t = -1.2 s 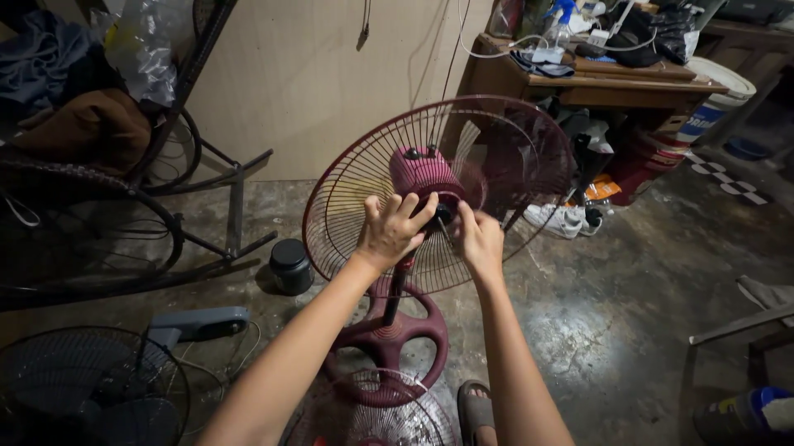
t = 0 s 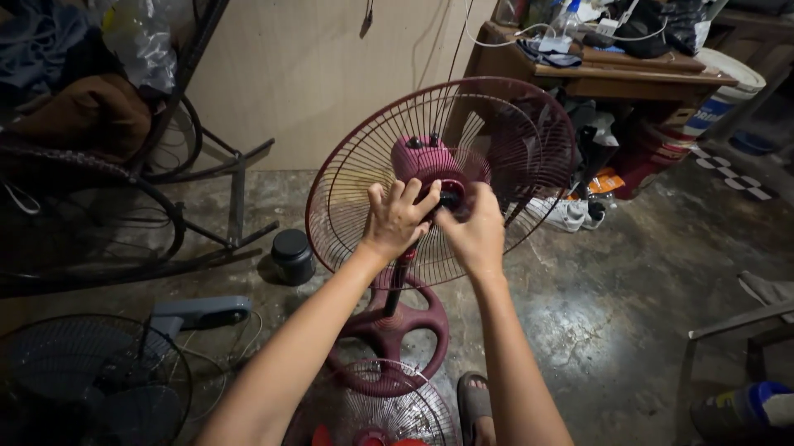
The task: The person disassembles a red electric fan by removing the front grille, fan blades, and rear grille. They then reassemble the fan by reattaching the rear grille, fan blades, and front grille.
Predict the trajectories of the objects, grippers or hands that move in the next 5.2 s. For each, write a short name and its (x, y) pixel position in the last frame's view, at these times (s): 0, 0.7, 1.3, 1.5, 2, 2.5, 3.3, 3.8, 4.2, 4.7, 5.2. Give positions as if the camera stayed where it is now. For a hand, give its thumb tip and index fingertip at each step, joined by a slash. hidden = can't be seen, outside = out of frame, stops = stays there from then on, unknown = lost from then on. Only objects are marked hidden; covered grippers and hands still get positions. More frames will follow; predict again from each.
left hand: (425, 229)/(436, 188) (421, 226)/(440, 192) (419, 222)/(435, 189) (419, 222)/(434, 190) (414, 225)/(431, 190) (318, 226)/(280, 192) (329, 243)/(298, 215) (280, 246)/(291, 226) (272, 254)/(280, 223) (266, 255)/(289, 224) (291, 241)/(289, 226)
right hand: (446, 211)/(463, 199) (448, 193)/(451, 215) (448, 193)/(449, 214) (450, 197)/(440, 225) (450, 201)/(436, 225) (556, 244)/(558, 247) (523, 265)/(544, 241) (556, 264)/(514, 242) (564, 284)/(509, 253) (546, 280)/(491, 251) (464, 209)/(457, 230)

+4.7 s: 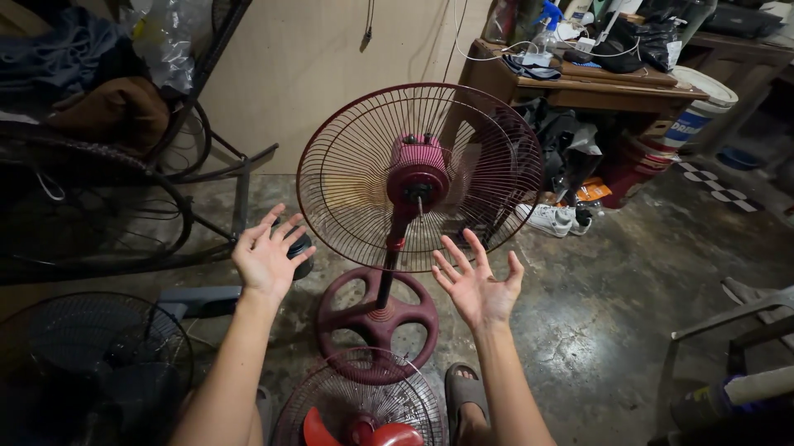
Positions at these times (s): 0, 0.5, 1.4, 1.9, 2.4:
red three-blade fan propeller: (362, 437) (362, 437) (362, 437) (362, 437) outside
left hand: (262, 224)/(284, 201) (286, 218)/(285, 207) (305, 210)/(304, 215) (318, 240)/(288, 206) (298, 236)/(283, 221)
right hand: (512, 251)/(466, 229) (444, 193)/(438, 214) (439, 185)/(429, 205) (435, 312)/(427, 326) outside

